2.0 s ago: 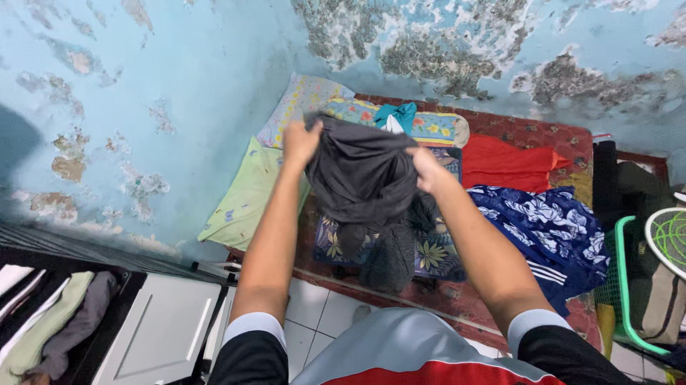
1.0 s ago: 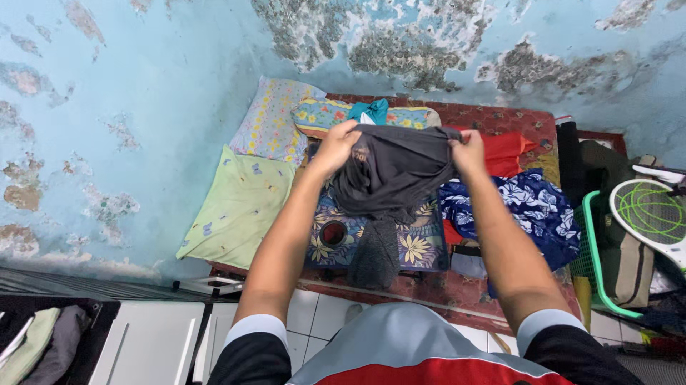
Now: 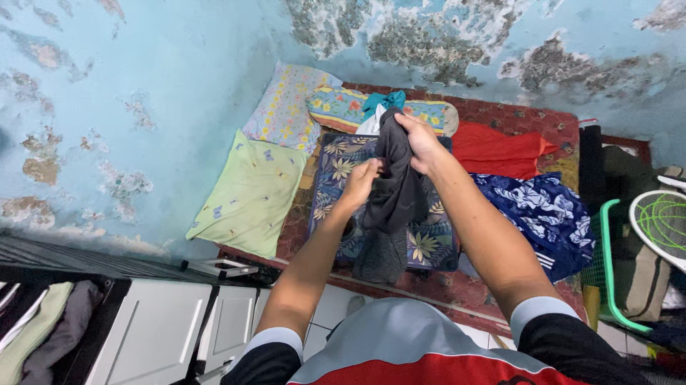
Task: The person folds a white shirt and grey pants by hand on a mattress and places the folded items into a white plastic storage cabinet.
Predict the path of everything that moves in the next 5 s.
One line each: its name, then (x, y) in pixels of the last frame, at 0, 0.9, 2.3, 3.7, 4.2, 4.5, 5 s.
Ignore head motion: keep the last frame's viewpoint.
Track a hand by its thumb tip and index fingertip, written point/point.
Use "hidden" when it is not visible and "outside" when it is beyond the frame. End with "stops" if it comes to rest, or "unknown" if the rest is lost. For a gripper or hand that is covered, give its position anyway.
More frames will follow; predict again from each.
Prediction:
dark grey shirt: (394, 176) (378, 175) (373, 192) (379, 168) (397, 145) (404, 154) (371, 151)
left hand: (379, 162)/(379, 168) (365, 117)/(385, 126) (387, 164)/(371, 150) (344, 132)/(379, 136) (337, 132)/(342, 132) (356, 121)/(360, 118) (363, 105)/(376, 107)
right hand: (398, 116)/(388, 118) (401, 150)/(395, 151) (386, 173)/(389, 163) (378, 184)/(377, 178) (488, 97)/(491, 91) (480, 105)/(484, 98) (377, 169)/(390, 141)

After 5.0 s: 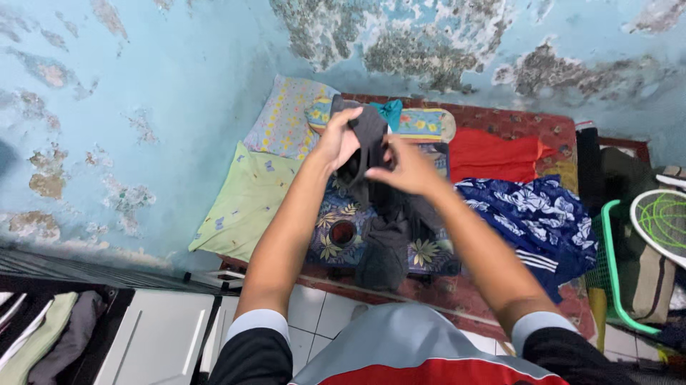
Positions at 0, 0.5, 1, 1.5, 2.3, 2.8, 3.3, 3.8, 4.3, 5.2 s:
dark grey shirt: (367, 155) (382, 176) (393, 165) (392, 162) (349, 173) (359, 172) (376, 174) (369, 169) (384, 186) (367, 177)
left hand: (357, 110)/(370, 112) (362, 142)/(343, 125) (379, 157)/(372, 133) (383, 168)/(387, 160) (322, 109)/(333, 106) (325, 120)/(308, 113) (341, 125)/(340, 124) (341, 103)/(344, 105) (386, 163)/(373, 155) (331, 105)/(333, 112)
right hand: (373, 173)/(386, 145) (381, 105)/(379, 113) (388, 88)/(386, 95) (395, 93)/(394, 99) (380, 151)/(381, 154) (383, 129)/(384, 144) (393, 128)/(402, 137) (377, 153)/(379, 150) (380, 118)/(370, 131) (392, 153)/(390, 147)

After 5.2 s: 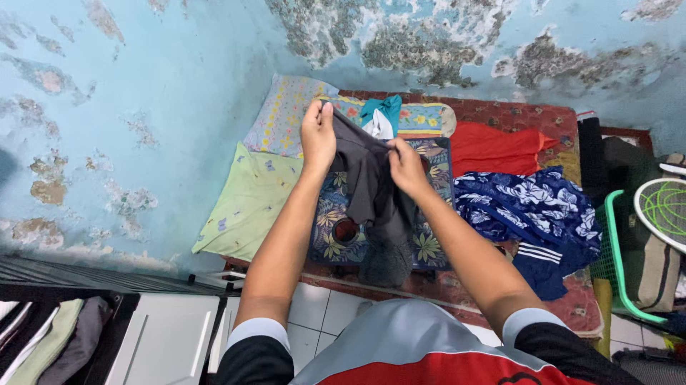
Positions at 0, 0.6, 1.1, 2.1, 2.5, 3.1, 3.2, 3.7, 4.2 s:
dark grey shirt: (367, 176) (358, 170) (402, 184) (360, 167) (371, 168) (374, 179) (375, 182) (372, 196) (382, 191)
left hand: (328, 105)/(331, 112) (254, 92)/(258, 100) (381, 172)/(368, 148) (277, 103)/(289, 110) (281, 118)/(286, 135) (301, 133)/(297, 143) (304, 132)/(303, 142) (327, 145)/(324, 152) (322, 155)/(312, 160)
right hand: (391, 152)/(389, 146) (429, 156)/(425, 149) (393, 120)/(389, 127) (449, 150)/(445, 139) (479, 136)/(471, 130) (490, 140)/(477, 139) (472, 151)/(476, 153) (447, 214)/(448, 219) (490, 149)/(483, 148)

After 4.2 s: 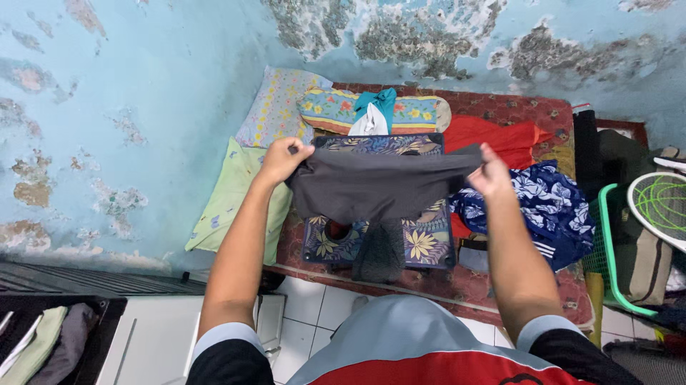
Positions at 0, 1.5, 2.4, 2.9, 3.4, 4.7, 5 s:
dark grey shirt: (375, 184) (352, 50) (381, 184) (378, 200) (369, 202) (367, 219) (367, 220)
left hand: (313, 148)/(304, 152) (257, 33)/(251, 28) (313, 259)/(316, 252) (300, 237)/(300, 235) (305, 202)/(305, 190) (314, 169)/(313, 168) (294, 189)/(294, 189)
right hand: (484, 139)/(478, 139) (502, 22)/(505, 16) (458, 237)/(457, 233) (459, 239)/(455, 238) (431, 187)/(437, 171) (406, 180)/(409, 171) (422, 184)/(424, 176)

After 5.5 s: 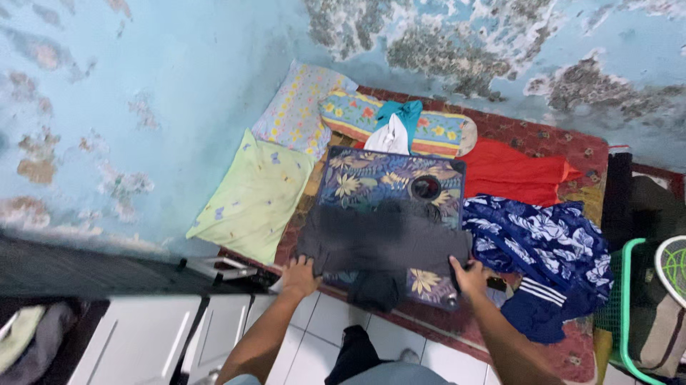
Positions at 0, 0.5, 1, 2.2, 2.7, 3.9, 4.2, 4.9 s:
dark grey shirt: (384, 241) (381, 235) (380, 234) (343, 241) (338, 240) (339, 234) (342, 228) (319, 238)
left hand: (322, 280)/(311, 258) (334, 288)/(326, 270) (326, 289)/(319, 273) (318, 264)/(312, 254) (308, 267)/(304, 257) (334, 269)/(338, 246) (343, 264)/(349, 242) (310, 260)/(306, 250)
right hand: (449, 255)/(472, 259) (436, 243)/(461, 246) (447, 247)/(476, 248) (366, 250)/(378, 236) (363, 240)/(400, 232) (376, 238)/(395, 231) (393, 221)/(402, 217) (325, 239)/(356, 227)

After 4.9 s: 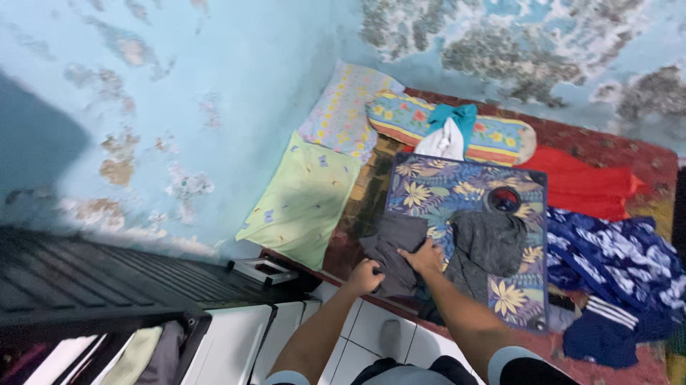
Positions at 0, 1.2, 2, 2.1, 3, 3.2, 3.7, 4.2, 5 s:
dark grey shirt: (394, 251) (346, 332) outside outside outside outside outside hidden hidden
heather grey pants: (480, 255) (480, 255) (480, 255) (480, 255) (480, 255) (480, 255) (480, 255) (480, 255) (497, 265)
left hand: (386, 274)/(380, 263) (348, 344)/(332, 327) outside outside outside outside outside (459, 275)/(439, 246) (480, 274)/(462, 262)
right hand: (400, 253)/(430, 241) (377, 314)/(359, 307) outside outside outside outside outside (480, 281)/(490, 244) (506, 262)/(517, 249)

